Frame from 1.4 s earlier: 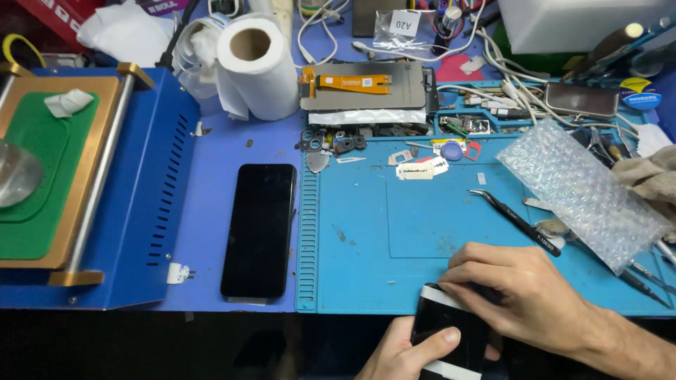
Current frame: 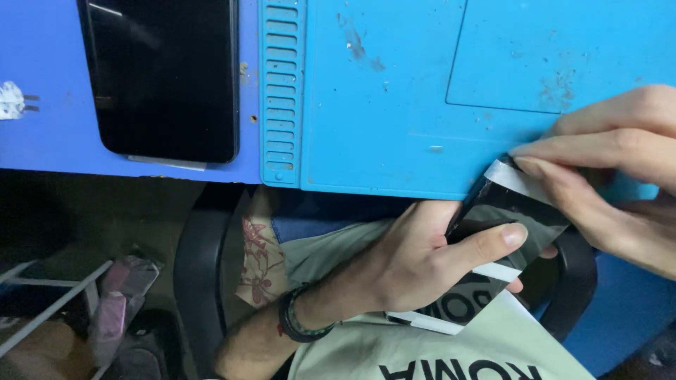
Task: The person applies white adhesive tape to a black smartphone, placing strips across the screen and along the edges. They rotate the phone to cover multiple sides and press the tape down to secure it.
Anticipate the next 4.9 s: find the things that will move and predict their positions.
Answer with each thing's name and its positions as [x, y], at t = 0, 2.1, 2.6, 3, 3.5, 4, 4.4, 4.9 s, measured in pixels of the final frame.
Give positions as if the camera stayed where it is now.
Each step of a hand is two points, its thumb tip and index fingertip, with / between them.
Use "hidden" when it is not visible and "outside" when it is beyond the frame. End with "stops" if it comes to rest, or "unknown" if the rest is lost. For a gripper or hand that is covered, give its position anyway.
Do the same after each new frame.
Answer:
black smartphone with white tape strips: [488, 248] [492, 251] [489, 249] [490, 251] [490, 250] [489, 251] [490, 254] [525, 294]
left hand: [522, 231]/[539, 190] [525, 235]/[540, 198] [522, 233]/[539, 207] [525, 236]/[540, 197] [524, 235]/[542, 213] [526, 236]/[539, 202] [527, 240]/[526, 173] [567, 286]/[590, 296]

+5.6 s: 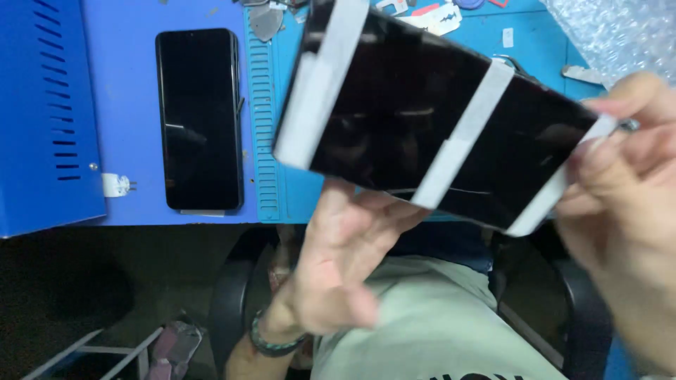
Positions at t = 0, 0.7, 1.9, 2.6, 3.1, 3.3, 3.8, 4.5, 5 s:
black smartphone with white tape strips: [438, 121] [430, 119] [382, 122] [423, 139] [429, 145] [390, 134] [376, 127] [425, 149] [401, 142]
left hand: [372, 315]/[378, 193] [493, 89]/[480, 65] [428, 104]/[407, 77] [478, 131]/[468, 117] [493, 141]/[479, 130] [435, 124]/[414, 94] [425, 114]/[401, 82] [479, 144]/[466, 120] [461, 131]/[443, 125]
right hand: [585, 150]/[587, 123] [521, 201]/[518, 183] [482, 197]/[478, 171] [493, 133]/[545, 199] [497, 123]/[547, 186] [480, 185]/[499, 192] [485, 197]/[481, 165] [484, 128]/[563, 188] [477, 154]/[539, 203]

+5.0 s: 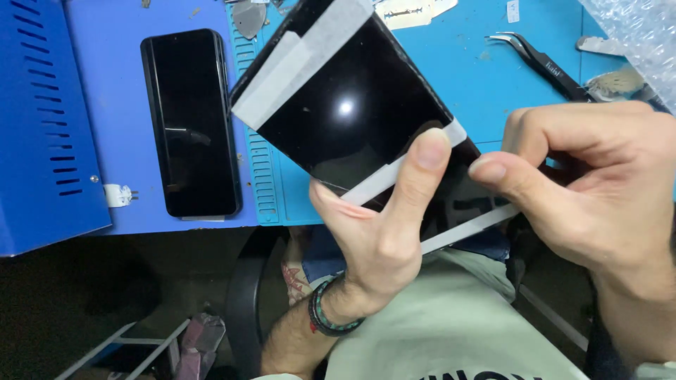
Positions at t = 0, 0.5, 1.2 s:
black smartphone with white tape strips: [380, 146] [348, 136] [379, 152]
left hand: [438, 134]/[421, 127] [401, 123]/[372, 90] [424, 152]/[388, 126]
right hand: [465, 152]/[535, 203] [469, 161]/[486, 178] [448, 156]/[537, 213]

